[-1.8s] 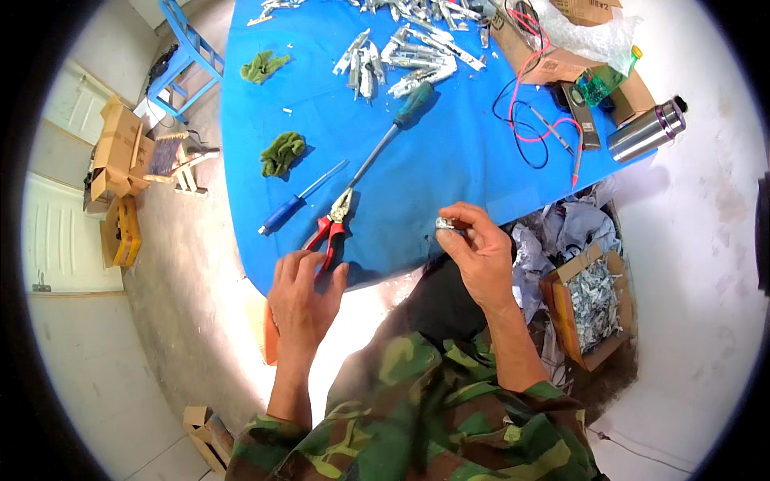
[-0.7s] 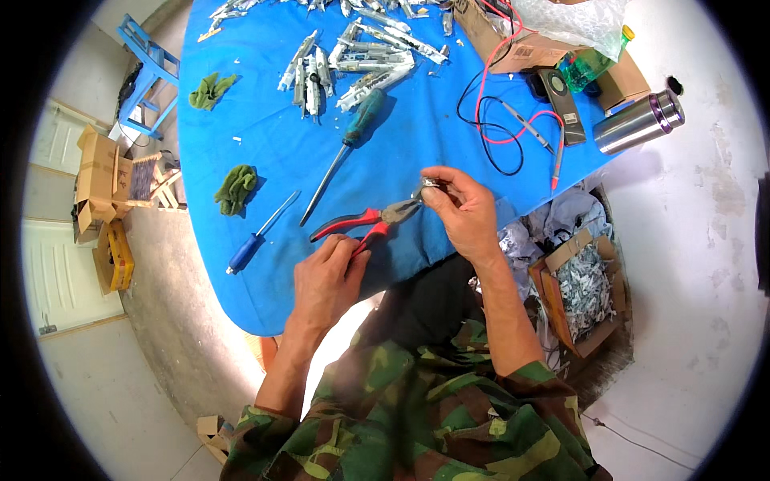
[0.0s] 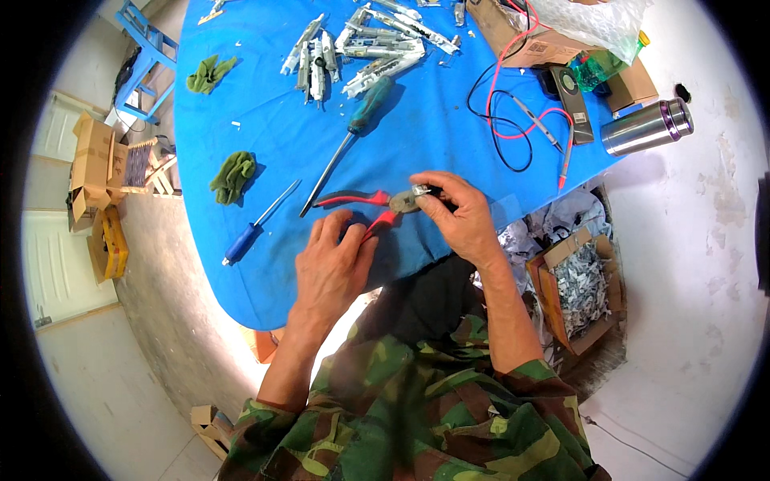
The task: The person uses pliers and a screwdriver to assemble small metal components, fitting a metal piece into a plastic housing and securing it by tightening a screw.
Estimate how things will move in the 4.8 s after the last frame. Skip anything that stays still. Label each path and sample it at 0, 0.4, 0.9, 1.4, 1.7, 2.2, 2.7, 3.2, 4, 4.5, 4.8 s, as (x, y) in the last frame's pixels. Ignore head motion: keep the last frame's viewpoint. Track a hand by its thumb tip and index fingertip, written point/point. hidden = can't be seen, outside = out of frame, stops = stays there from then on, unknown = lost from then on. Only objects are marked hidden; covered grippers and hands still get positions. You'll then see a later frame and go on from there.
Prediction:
gray test probe with red lead: (567, 159) (567, 159) (567, 159) (567, 159) (567, 159) (567, 159) (567, 159) (565, 155) (562, 187) (540, 255) (533, 253)
gray test probe with black lead: (535, 121) (535, 121) (535, 121) (535, 121) (535, 121) (535, 121) (535, 121) (535, 121) (550, 145) (533, 215) (499, 184)
left hand: (371, 243)/(363, 234) (372, 241)/(358, 208) (377, 232)/(364, 192) (377, 232)/(363, 193) (378, 231)/(356, 186) (277, 201)/(261, 188) (259, 240)/(250, 232) (292, 211)/(285, 206) (373, 230)/(370, 222) (530, 239)/(514, 242) (498, 208)/(485, 215)
right hand: (423, 199)/(419, 178) (422, 199)/(423, 170) (424, 201)/(422, 176) (441, 199)/(442, 164) (448, 193)/(448, 164) (546, 177)/(546, 165) (580, 177)/(579, 172) (555, 143)/(565, 149) (551, 163)/(550, 176) (520, 240)/(519, 239) (517, 237)/(512, 243)

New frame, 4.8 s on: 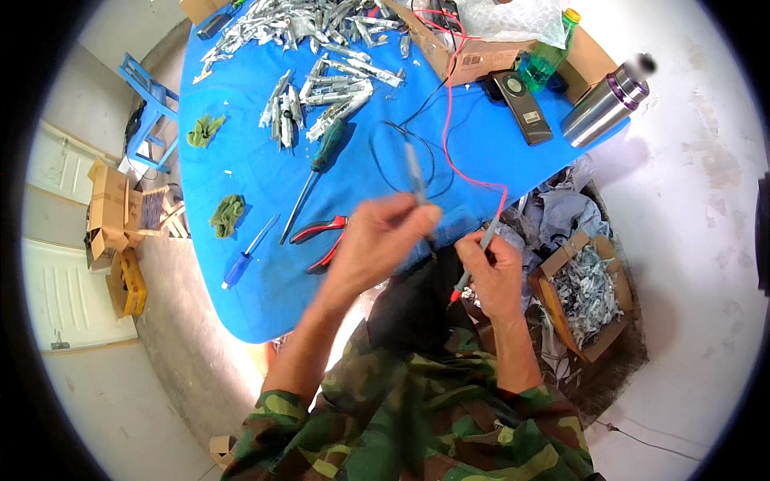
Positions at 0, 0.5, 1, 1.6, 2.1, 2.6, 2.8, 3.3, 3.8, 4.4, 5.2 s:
gray test probe with red lead: (478, 254) (441, 179) (434, 188) (422, 191) stops
gray test probe with black lead: (420, 192) (307, 182) (314, 185) stops
left hand: (430, 215)/(424, 224) (310, 181)/(319, 185) (313, 177)/(324, 188) (319, 182)/(327, 189) (324, 181)/(328, 189) (327, 182)/(331, 189) stops
right hand: (464, 241)/(463, 249) (457, 173)/(444, 181) (453, 185)/(439, 190) (424, 197)/(422, 197) (414, 199)/(412, 200) stops

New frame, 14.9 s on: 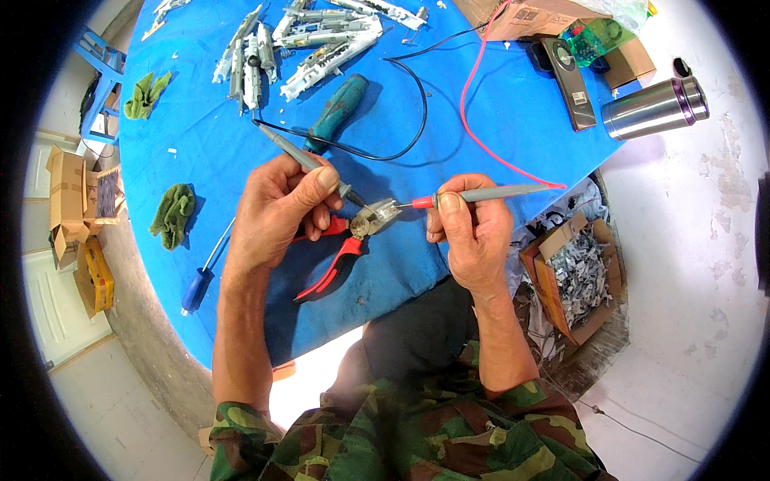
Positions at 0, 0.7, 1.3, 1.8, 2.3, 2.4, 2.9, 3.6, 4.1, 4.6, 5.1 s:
gray test probe with red lead: (479, 195) (479, 195) (479, 195) (478, 195) (481, 195) (479, 195) (477, 195) (480, 194) (490, 182) (557, 229) (602, 145)
gray test probe with black lead: (313, 167) (313, 167) (313, 168) (313, 168) (314, 168) (311, 168) (310, 171) (305, 180) (350, 186) (555, 236) (595, 147)
right hand: (446, 196)/(442, 194) (445, 196)/(442, 195) (445, 196)/(442, 195) (446, 196)/(442, 193) (445, 195)/(442, 194) (445, 195)/(441, 194) (436, 199)/(433, 197) (443, 200)/(436, 201) (465, 205)/(452, 209) (543, 252)/(536, 240) (597, 174)/(602, 168)

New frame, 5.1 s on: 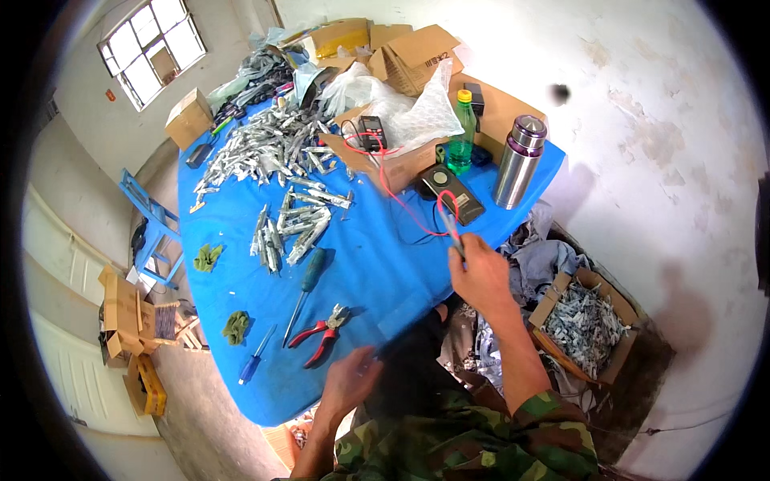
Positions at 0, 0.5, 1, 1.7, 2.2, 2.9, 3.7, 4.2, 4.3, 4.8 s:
small silver metal motor: (340, 311) (340, 311) (340, 311) (334, 314) (341, 341) (343, 350) (335, 392) hidden hidden hidden
gray test probe with red lead: (454, 231) (431, 224) (434, 233) stops
gray test probe with black lead: (451, 234) (428, 226) stops
left hand: (377, 365)/(371, 349) (360, 369)/(353, 357) (337, 352)/(325, 341) (332, 318)/(333, 312) (326, 340)/(340, 334) (325, 346)/(338, 345) (328, 384)/(337, 389) (298, 453)/(292, 456) (305, 458)/(300, 460) (358, 459)/(356, 459)
right hand: (458, 250)/(466, 244) (431, 234)/(441, 229) (405, 308)/(406, 298) (382, 379)/(375, 370) stops

